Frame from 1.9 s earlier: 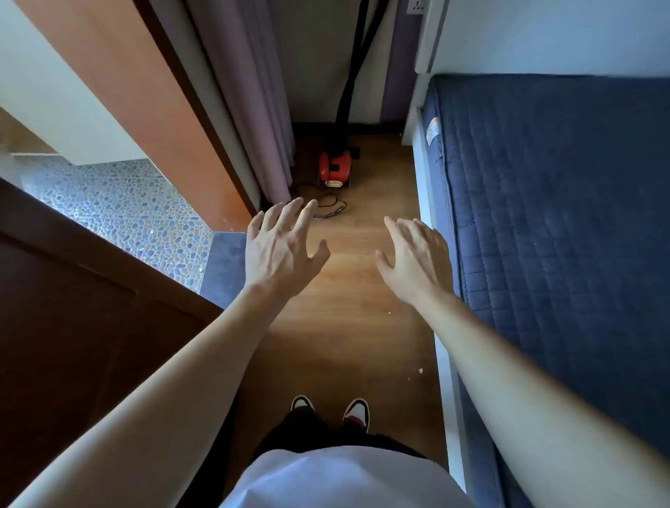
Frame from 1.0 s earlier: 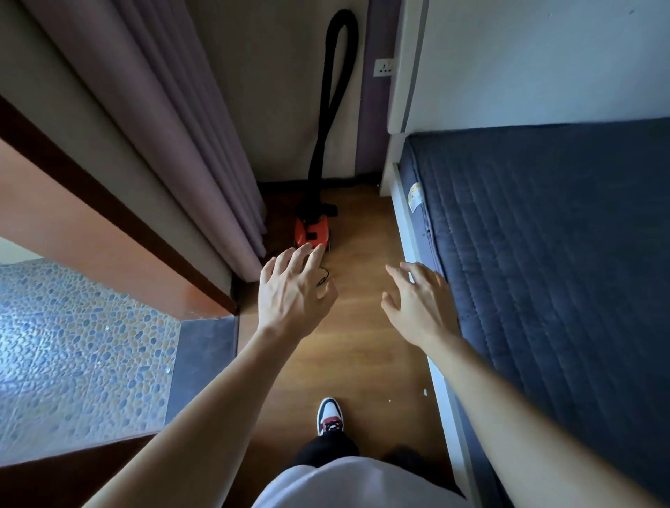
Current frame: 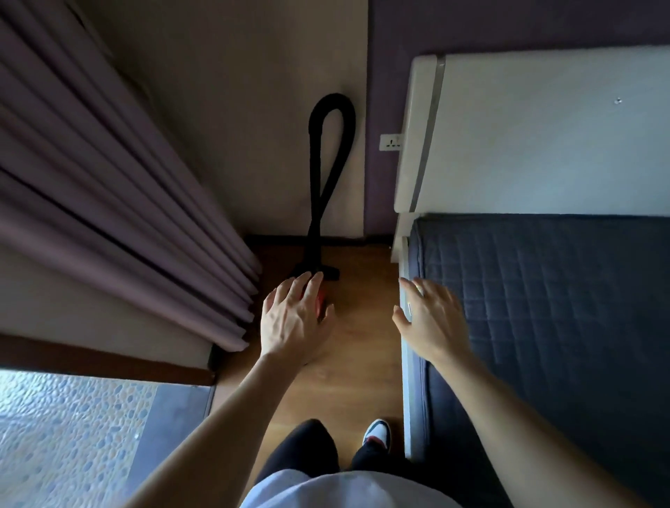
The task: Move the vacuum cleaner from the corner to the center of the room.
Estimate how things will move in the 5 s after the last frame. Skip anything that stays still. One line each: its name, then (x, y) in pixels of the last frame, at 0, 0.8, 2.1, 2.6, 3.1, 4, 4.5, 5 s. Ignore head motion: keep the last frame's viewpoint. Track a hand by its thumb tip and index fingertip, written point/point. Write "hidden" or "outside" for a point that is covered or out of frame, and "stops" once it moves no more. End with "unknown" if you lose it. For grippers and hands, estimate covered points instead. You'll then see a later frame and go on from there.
red and black vacuum cleaner: (320, 299) (320, 299) (320, 299) (320, 299) (310, 300) (308, 294) (287, 274) (274, 266)
black power cord with plug: (302, 355) (302, 355) (302, 355) (302, 355) (302, 355) (302, 355) (307, 343) (313, 329)
left hand: (330, 307)/(315, 277) (288, 187)/(271, 173) (292, 249)/(277, 252) (314, 269)/(301, 268) (309, 272)/(296, 273) (299, 261)/(296, 266) (268, 221)/(265, 230) (243, 196)/(236, 209)
right hand: (401, 312)/(407, 287) (341, 188)/(344, 170) (306, 227)/(299, 222) (324, 236)/(320, 227) (306, 228)/(306, 225) (286, 219)/(292, 217) (254, 169)/(263, 170) (212, 132)/(228, 129)

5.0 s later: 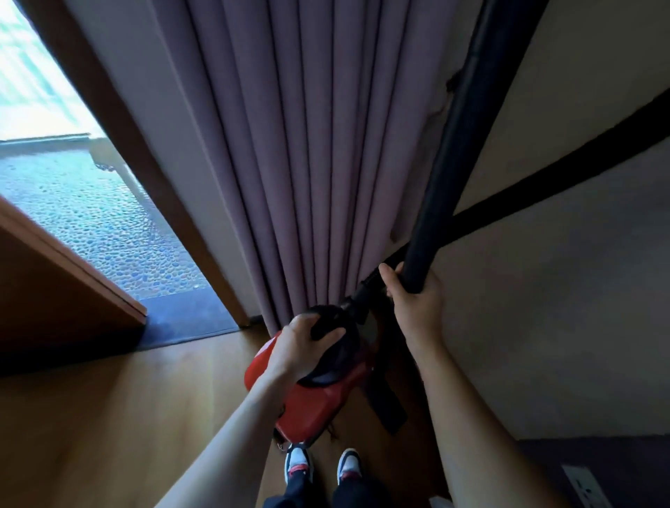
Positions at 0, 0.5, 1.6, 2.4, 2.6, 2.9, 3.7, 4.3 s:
red and black vacuum cleaner: (311, 377) (236, 406) outside outside outside outside outside outside
black power cord with plug: (289, 415) (300, 440) outside outside outside outside outside outside
left hand: (341, 329)/(329, 323) (243, 344)/(236, 353) outside outside outside outside unknown
right hand: (382, 268)/(395, 285) (266, 277)/(281, 285) outside outside outside outside unknown

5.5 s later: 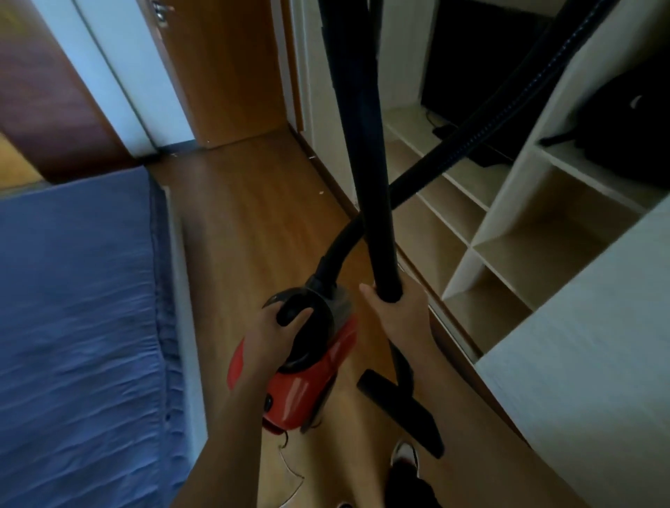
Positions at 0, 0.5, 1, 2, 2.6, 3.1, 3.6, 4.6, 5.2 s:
red and black vacuum cleaner: (296, 359) (301, 249) (289, 191) (214, 120) (214, 86) (202, 68) (173, 57) (140, 39) (84, 51)
black power cord with plug: (289, 463) (307, 306) (314, 225) (224, 139) (231, 99) (216, 79) (186, 66) (161, 44) (107, 54)
left hand: (309, 307)/(300, 318) (297, 221)/(292, 226) (277, 170)/(272, 176) (210, 109)/(208, 115) (204, 77)/(201, 80) (193, 66)/(192, 69) (168, 54)/(167, 57) (127, 40)/(128, 40) (70, 54)/(73, 59)
right hand: (361, 289)/(373, 290) (345, 189)/(354, 193) (318, 145)/(324, 149) (234, 86)/(243, 92) (229, 59)/(235, 65) (213, 45)/(217, 43) (181, 35)/(186, 40) (132, 20)/(139, 23) (66, 31)/(71, 29)

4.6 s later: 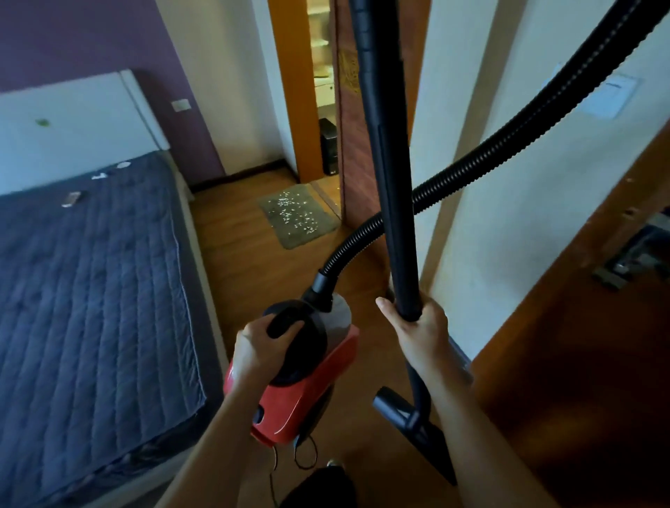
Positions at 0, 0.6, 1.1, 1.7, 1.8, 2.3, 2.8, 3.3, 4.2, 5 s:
red and black vacuum cleaner: (294, 370) (262, 278) (243, 230) (243, 175) (243, 171) (221, 152) (197, 132) (197, 117) (201, 105) (240, 154)
black power cord with plug: (293, 461) (267, 322) (262, 263) (262, 197) (263, 192) (242, 168) (211, 147) (211, 129) (207, 110) (217, 149)
left hand: (300, 323)/(290, 331) (257, 232)/(251, 241) (237, 183)/(232, 192) (238, 134)/(236, 140) (237, 130)/(235, 136) (212, 116)/(210, 119) (189, 98)/(186, 103) (191, 86)/(190, 89) (196, 80)/(194, 83) (240, 139)/(237, 141)
right hand: (376, 299)/(393, 313) (300, 192)/(310, 194) (276, 152)/(285, 154) (270, 107)/(278, 106) (267, 105)/(274, 106) (240, 95)/(245, 93) (212, 77)/(219, 79) (212, 71)/(216, 71) (218, 62)/(222, 66) (252, 119)/(254, 119)

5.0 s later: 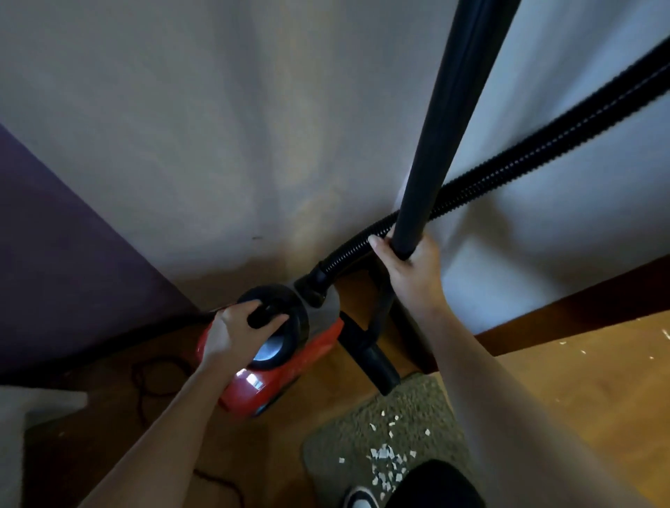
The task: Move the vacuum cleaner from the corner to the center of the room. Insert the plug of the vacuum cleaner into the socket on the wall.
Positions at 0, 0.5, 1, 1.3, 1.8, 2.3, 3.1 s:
red and black vacuum cleaner: (272, 349) (296, 345) (305, 338) (307, 335) (307, 334) (303, 332) (303, 332)
black power cord with plug: (157, 382) (214, 371) stops
left hand: (282, 319)/(269, 329) (308, 322)/(300, 314) (324, 309)/(320, 307) (332, 307)/(324, 300) (332, 304)/(327, 297) (272, 316)/(261, 297) (161, 486)/(144, 486)
right hand: (371, 242)/(384, 246) (364, 251)/(373, 256) (375, 239)/(385, 244) (379, 240)/(389, 247) (377, 245)/(389, 250) (341, 322)/(357, 303) (213, 429)/(199, 413)

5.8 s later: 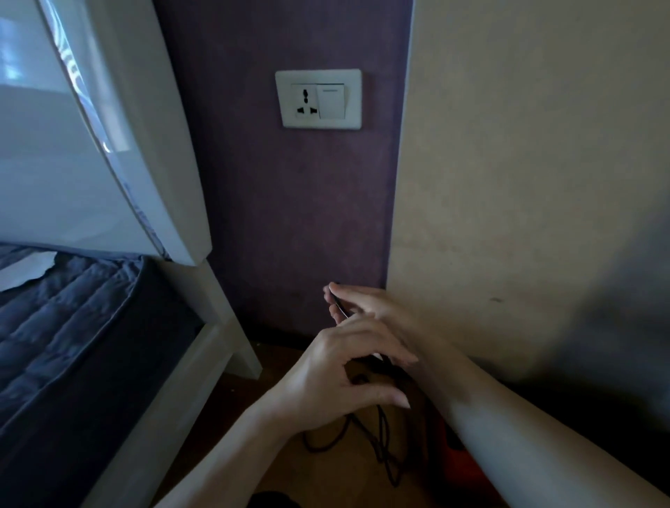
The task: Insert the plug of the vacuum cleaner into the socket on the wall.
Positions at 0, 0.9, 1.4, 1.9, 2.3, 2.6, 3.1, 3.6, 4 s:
black power cord with plug: (343, 311) (387, 233) (343, 154) (314, 129) (316, 132) (314, 126) (313, 122) (313, 119) (298, 108)
left hand: (405, 394)/(407, 354) (361, 296)/(369, 298) (289, 152)/(273, 102) (273, 135)/(258, 80) (274, 139)/(257, 73) (274, 144)/(257, 78) (274, 143)/(258, 78) (275, 146)/(259, 79) (276, 149)/(260, 79)
right hand: (325, 290)/(320, 297) (394, 209)/(377, 222) (330, 156)/(332, 165) (296, 127)/(303, 129) (298, 126)/(303, 135) (293, 122)/(304, 134) (295, 118)/(302, 140) (292, 108)/(303, 126) (295, 110)/(287, 115)

